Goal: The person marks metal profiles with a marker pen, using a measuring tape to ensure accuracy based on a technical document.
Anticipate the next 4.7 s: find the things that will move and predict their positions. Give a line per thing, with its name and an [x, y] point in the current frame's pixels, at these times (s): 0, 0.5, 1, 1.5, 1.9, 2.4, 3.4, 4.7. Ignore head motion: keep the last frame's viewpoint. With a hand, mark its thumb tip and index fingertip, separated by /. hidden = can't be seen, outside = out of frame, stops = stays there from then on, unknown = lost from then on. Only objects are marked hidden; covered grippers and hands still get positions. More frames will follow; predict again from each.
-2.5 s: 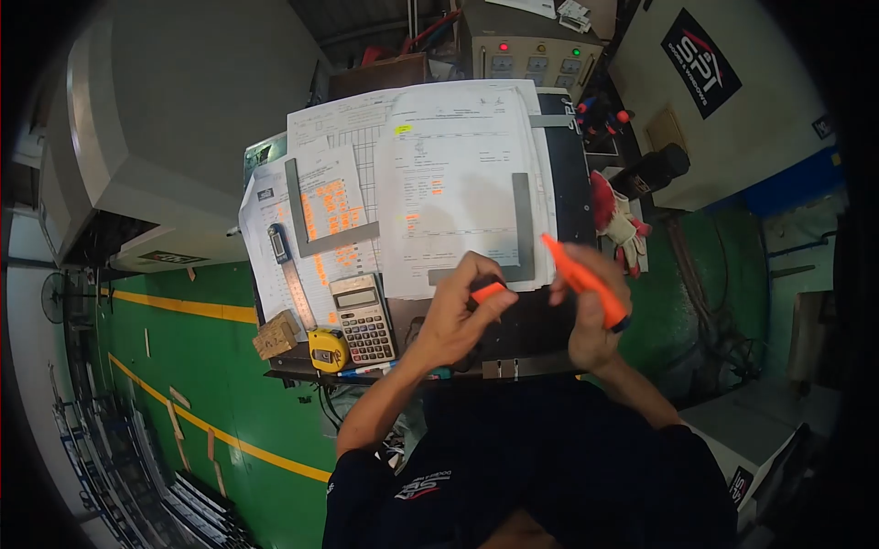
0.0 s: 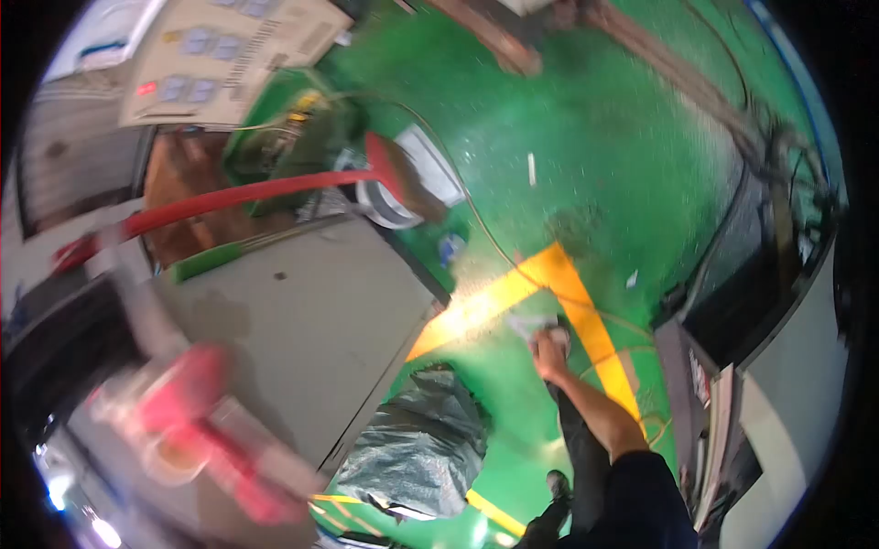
metal angle gauge: [529, 327] outside [189, 538] [192, 538] [192, 538] hidden hidden hidden

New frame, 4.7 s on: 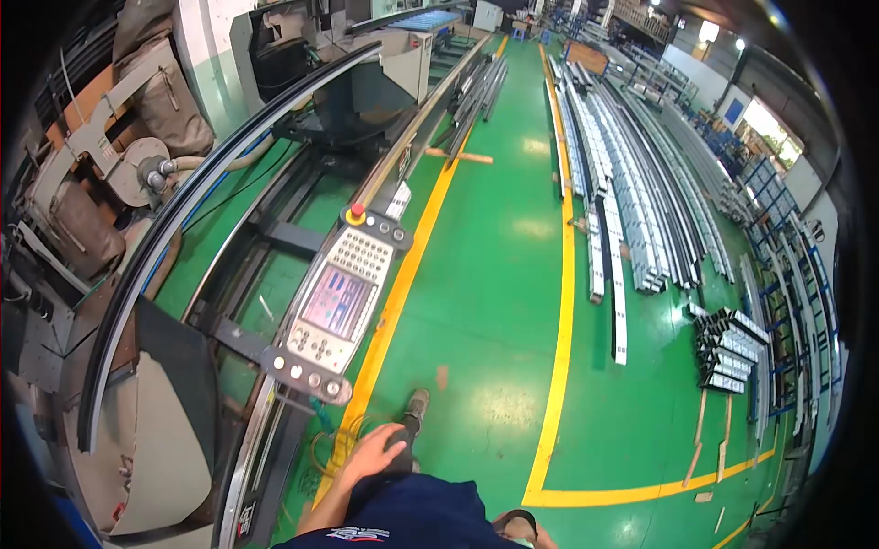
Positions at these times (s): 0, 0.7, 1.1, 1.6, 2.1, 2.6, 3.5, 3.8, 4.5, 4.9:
blue marker pen: hidden [342, 193] [351, 105] [419, 93] [333, 79] [247, 116] [242, 123] [249, 123] [262, 107] [270, 101]
blue marker cap: hidden [314, 236] [204, 141] [207, 147] [198, 146] [184, 170] stops
black metal profile with white film: [185, 192] [185, 192] [224, 149] [272, 127] [242, 146] [224, 173] stops
left hand: [404, 446]/[402, 427] [328, 229]/[315, 243] [231, 149]/[200, 146] [230, 163]/[206, 144] [228, 153]/[194, 151] [212, 171]/[182, 172] stops
right hand: [496, 529]/[496, 526] [321, 205]/[322, 203] [342, 112]/[338, 108] [414, 91]/[412, 94] [321, 83]/[318, 84] [239, 123]/[234, 120] [228, 127]/[233, 124] [234, 129]/[239, 126] [249, 115]/[254, 112] [257, 108]/[262, 106]

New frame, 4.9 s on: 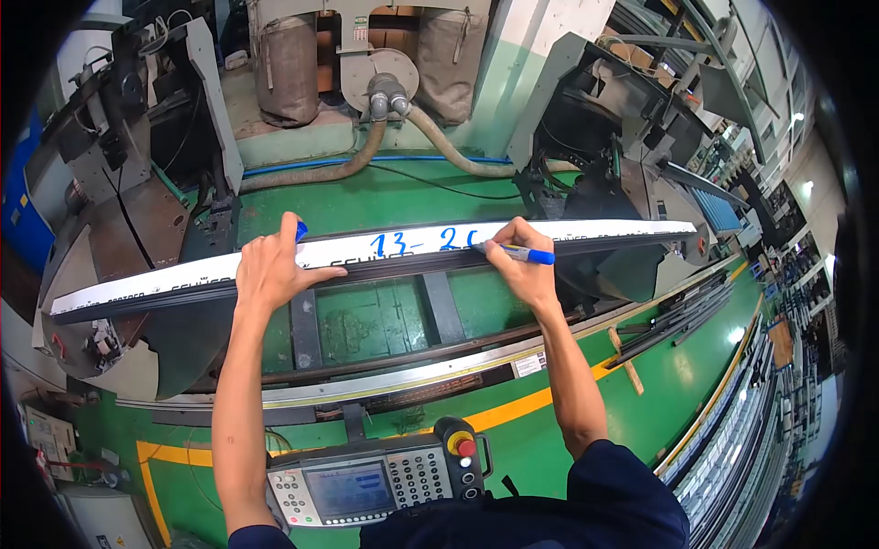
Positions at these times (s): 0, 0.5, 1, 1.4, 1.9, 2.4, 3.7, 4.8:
blue marker pen: [518, 253] [545, 244] [562, 246] [592, 232] [548, 404] [480, 487] [577, 505] hidden
blue marker cap: [299, 231] [300, 230] [300, 230] [301, 230] [371, 360] [447, 468] hidden hidden
black metal profile with white film: [385, 251] [386, 252] [395, 252] [399, 253] [336, 262] [370, 188] stops
left hand: [340, 270]/[294, 232] [340, 271]/[294, 230] [340, 272]/[294, 230] [342, 271]/[293, 225] [304, 216]/[282, 192] [458, 472]/[460, 455] [611, 469]/[599, 439] [555, 284]/[540, 263]
right hand: [489, 243]/[502, 245] [515, 233]/[526, 238] [532, 238]/[538, 240] [567, 220]/[570, 222] [552, 397]/[542, 382] [497, 508]/[477, 459] [571, 501]/[569, 502] [524, 533]/[516, 527]

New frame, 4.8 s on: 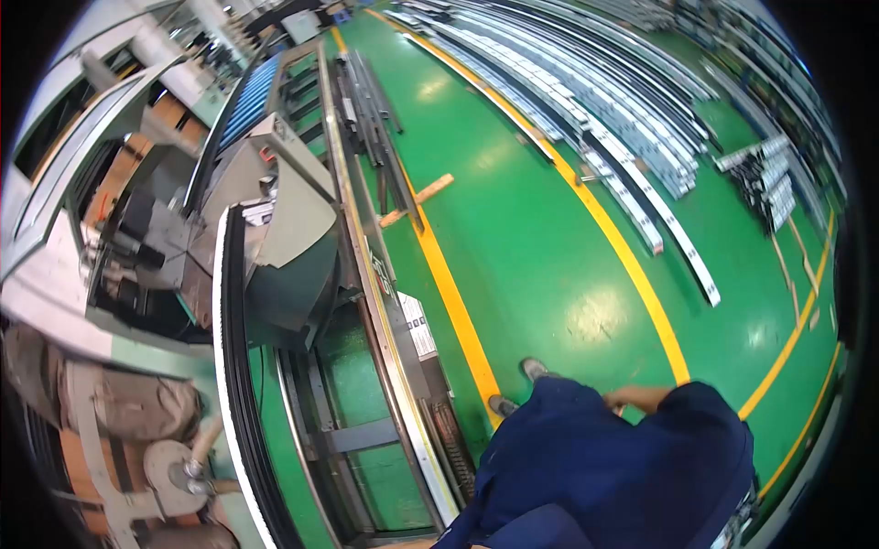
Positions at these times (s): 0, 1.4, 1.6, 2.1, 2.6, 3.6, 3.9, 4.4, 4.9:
black metal profile with white film: [240, 412] [363, 163] [369, 142] [379, 27] [424, 9] outside [471, 39] [485, 81] [488, 93]
left hand: [310, 546]/[297, 532] [414, 195]/[393, 196] [399, 157]/[380, 163] outside outside outside [461, 27]/[472, 34] [479, 67]/[482, 77] [485, 78]/[484, 85]
right hand: [599, 416]/[593, 414] [616, 177]/[625, 148] [558, 125]/[565, 104] [493, 68]/[496, 53] outside [501, 19]/[509, 11] [489, 46]/[500, 41] [502, 85]/[509, 83] [508, 102]/[515, 99]

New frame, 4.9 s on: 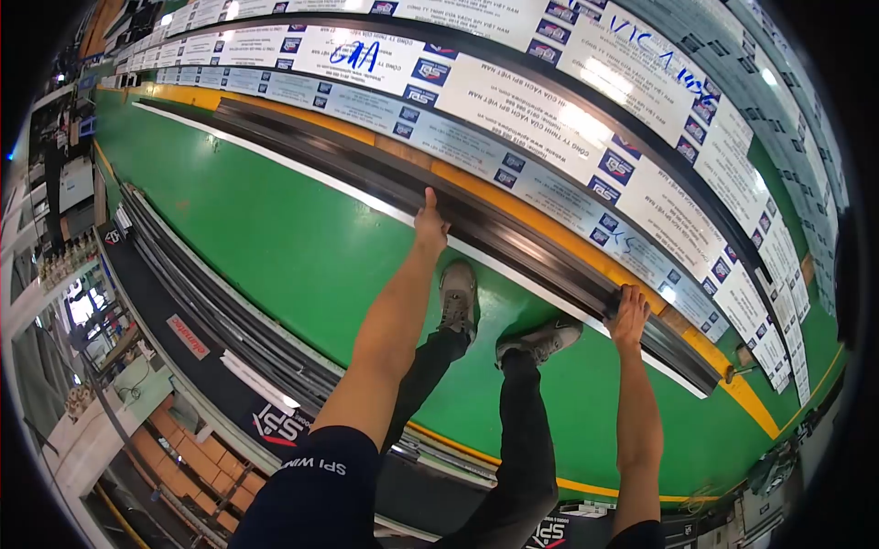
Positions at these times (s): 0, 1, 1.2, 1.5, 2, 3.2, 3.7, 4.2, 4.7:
black metal profile with white film: [481, 226] [426, 371] [411, 359] [410, 335] [469, 268] [485, 253] [471, 238] [438, 234] [345, 187]
long black metal profile with white film: [405, 214] [513, 254] [499, 221] [437, 198] [437, 198] [437, 198] [437, 198] [437, 198] [322, 163]
left hand: [426, 184]/[437, 200] [359, 342]/[392, 327] [350, 340]/[383, 323] [348, 326]/[382, 307] [419, 251]/[446, 241] [446, 229]/[464, 237] [460, 237]/[474, 248] [476, 360]/[482, 350] [518, 374]/[520, 360]
right hand: [609, 320]/[625, 288] [539, 274]/[541, 275] [557, 259]/[559, 257] [505, 380]/[512, 358] [547, 322]/[569, 303] [543, 473]/[574, 457] [537, 474]/[563, 461] [521, 318]/[535, 294] [360, 174]/[371, 158]

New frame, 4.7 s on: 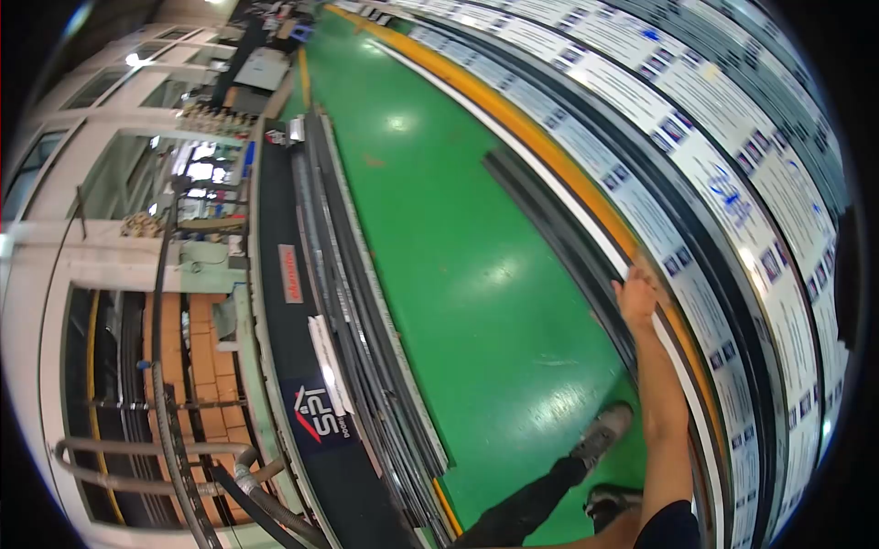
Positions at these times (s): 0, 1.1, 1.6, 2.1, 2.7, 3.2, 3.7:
long black metal profile with white film: [618, 254] [297, 87] [297, 87] [297, 87] hidden hidden hidden
black metal stock profile: hidden hidden hidden [214, 543] [214, 543] outside outside

